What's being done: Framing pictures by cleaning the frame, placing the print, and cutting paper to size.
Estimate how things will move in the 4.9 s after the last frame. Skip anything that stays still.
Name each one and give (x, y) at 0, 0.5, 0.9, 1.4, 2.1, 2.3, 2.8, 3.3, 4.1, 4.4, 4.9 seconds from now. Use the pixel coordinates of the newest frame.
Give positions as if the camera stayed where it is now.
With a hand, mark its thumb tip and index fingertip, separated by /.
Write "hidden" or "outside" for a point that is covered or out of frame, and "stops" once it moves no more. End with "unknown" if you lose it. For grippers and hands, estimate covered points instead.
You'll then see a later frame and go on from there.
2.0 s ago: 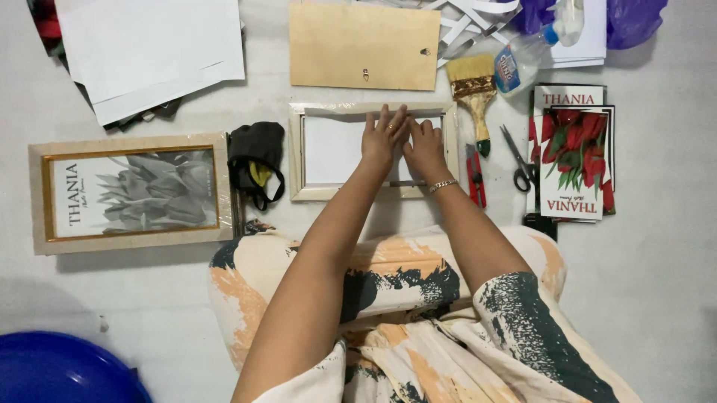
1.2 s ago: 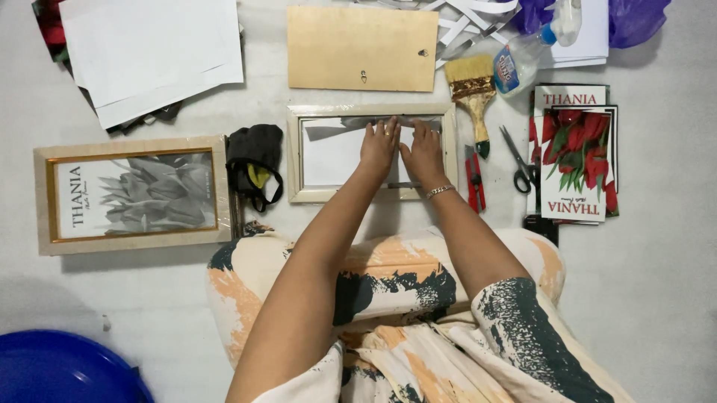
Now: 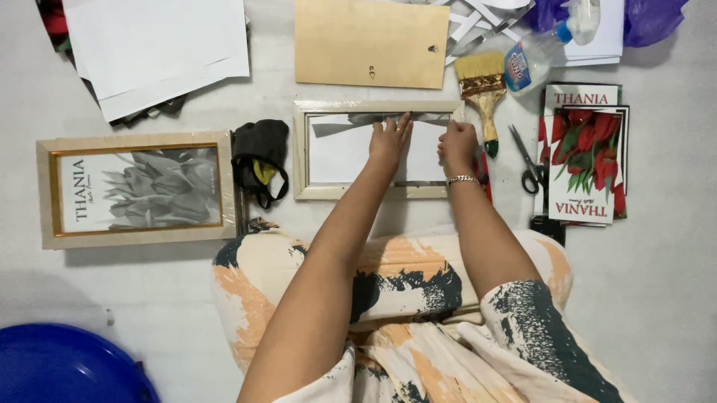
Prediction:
left hand: (390, 148)/(410, 124) (387, 149)/(409, 123) (390, 147)/(409, 123) (394, 142)/(411, 125) (395, 144)/(413, 124) (393, 147)/(414, 125) (401, 137)/(412, 121) (381, 159)/(368, 124) (357, 147)/(339, 120) (357, 146)/(333, 119) (385, 147)/(383, 119)
right hand: (453, 122)/(452, 125) (463, 112)/(460, 107) (414, 139)/(416, 118) (417, 140)/(428, 115) (416, 139)/(414, 116) (437, 131)/(439, 114) (415, 139)/(410, 114) (402, 141)/(391, 117) stops

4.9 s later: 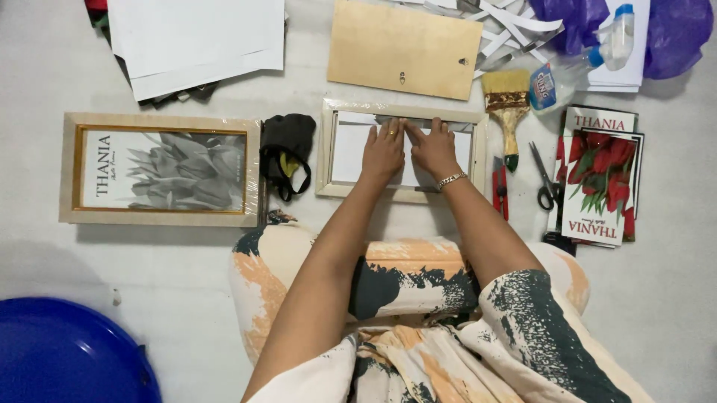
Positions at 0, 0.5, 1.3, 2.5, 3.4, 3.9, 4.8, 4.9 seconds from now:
white-backed paper print: (402, 152) (402, 153) (397, 159) (415, 170) (383, 158) (379, 153) (374, 147) (376, 145)
left hand: (401, 149)/(401, 122) (374, 142)/(369, 117) (356, 146)/(343, 124) (391, 159)/(386, 132) (357, 157)/(346, 129) (354, 202)/(351, 178) (332, 180)/(328, 164) (329, 179)/(325, 162)
right hand: (417, 146)/(406, 122) (418, 149)/(406, 124) (416, 153)/(403, 133) (411, 151)/(405, 134) (428, 151)/(439, 129) (431, 180)/(428, 169) (500, 145)/(500, 139) (516, 161)/(514, 160)

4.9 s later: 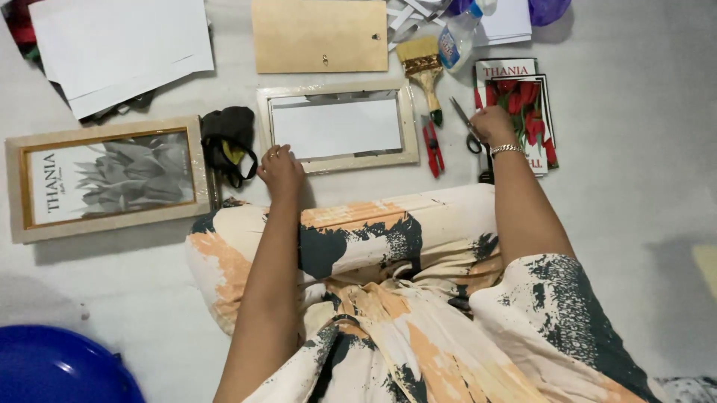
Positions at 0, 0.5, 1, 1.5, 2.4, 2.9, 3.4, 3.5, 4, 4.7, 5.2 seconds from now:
white-backed paper print: (337, 124) (339, 125) (341, 126) (341, 123) (345, 127) (329, 150) (332, 149) (333, 149) (342, 131) (350, 107) (358, 108)
black-handled scissors: (470, 128) (474, 126) (470, 119) (521, 106) (356, 139) (372, 122) (379, 123) (378, 126) (386, 121) (417, 102) (410, 107)
left hand: (296, 164)/(289, 148) (296, 161)/(289, 151) (299, 160)/(291, 154) (306, 160)/(304, 151) (320, 145)/(315, 135) (333, 154)/(293, 161) (328, 157)/(301, 149) (329, 158)/(305, 147) (336, 149)/(330, 127) (274, 154)/(315, 130) (371, 170)/(370, 173)
right hand: (474, 122)/(471, 122) (479, 150)/(499, 135) (475, 137)/(485, 135) (534, 131)/(549, 131) (378, 158)/(380, 136) (362, 148)/(369, 144) (377, 148)/(393, 134) (384, 147)/(394, 135) (375, 150)/(389, 141) (393, 131)/(404, 122) (386, 133)/(400, 123)

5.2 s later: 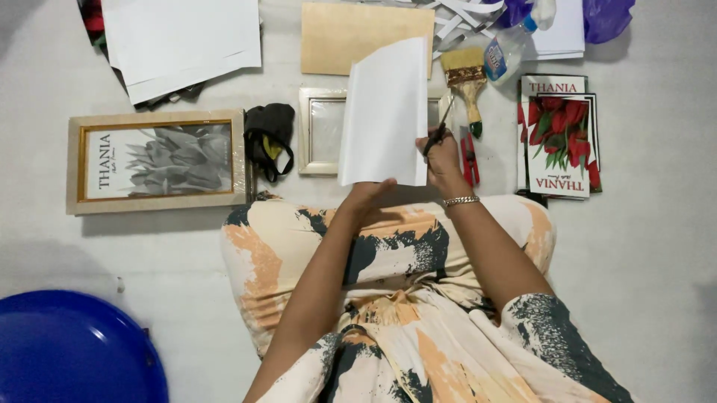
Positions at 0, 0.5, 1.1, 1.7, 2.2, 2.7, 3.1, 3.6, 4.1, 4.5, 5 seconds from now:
white-backed paper print: (387, 115) (376, 110) (327, 113) (328, 82) (325, 81) (313, 84) (332, 87) (332, 90) (327, 92) stops
black-handled scissors: (443, 122) (440, 119) (399, 165) (390, 169) (393, 161) (391, 160) (395, 157) stops
left hand: (396, 180)/(394, 181) (376, 147)/(364, 153) (361, 148)/(351, 163) (359, 118)/(358, 136) (372, 137)/(374, 162) (368, 132)/(380, 149) (376, 134)/(382, 155) (376, 137)/(384, 153) (373, 140)/(383, 159) (374, 138)/(383, 155) (374, 134)/(384, 151)
right hand: (414, 141)/(429, 132) (411, 137)/(425, 128) (389, 195)/(400, 191) (378, 194)/(400, 195) (381, 177)/(394, 190) (382, 175)/(388, 187) (389, 170)/(393, 183) stops

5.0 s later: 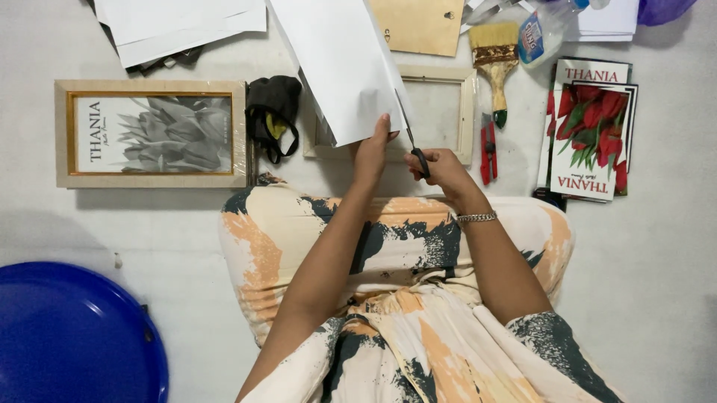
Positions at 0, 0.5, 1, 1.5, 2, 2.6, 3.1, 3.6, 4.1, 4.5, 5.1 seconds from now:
white-backed paper print: (337, 58) (354, 63) (356, 62) (356, 61) (358, 63) (370, 62) (367, 60) (370, 65) (375, 55) (379, 53) (377, 72)
black-handled scissors: (410, 134) (414, 130) (415, 127) (415, 127) (416, 127) (423, 121) (422, 119) (429, 116) stops
left hand: (389, 110)/(397, 128) (398, 121)/(405, 141) (399, 121)/(406, 142) (399, 118)/(406, 139) (399, 119)/(405, 139) (407, 125)/(405, 146) (403, 125)/(403, 134) (408, 138)/(410, 135) (271, 113)/(344, 95) (344, 113)/(332, 79) (349, 101)/(342, 72)
right hand: (402, 155)/(410, 170) (407, 150)/(412, 166) (408, 148)/(414, 166) (406, 148)/(415, 165) (407, 149)/(416, 167) (414, 142)/(419, 160) (413, 141)/(419, 158) (422, 134)/(428, 152) (418, 142)/(430, 151) (415, 147)/(428, 153) (424, 136)/(438, 149)

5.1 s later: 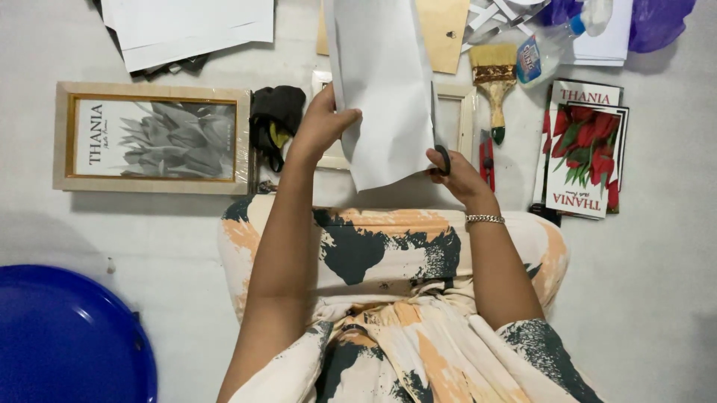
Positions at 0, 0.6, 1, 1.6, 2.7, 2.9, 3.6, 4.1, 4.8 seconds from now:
white-backed paper print: (382, 90) (384, 89) (384, 89) (382, 90) (391, 96) (397, 100) (398, 101) (401, 110) (404, 111)
left hand: (355, 116)/(349, 89) (353, 119)/(347, 81) (352, 117)/(348, 82) (351, 116)/(347, 81) (358, 126)/(360, 97) (361, 132)/(364, 103) (363, 134)/(368, 108) (365, 142)/(373, 117) (368, 142)/(376, 114)

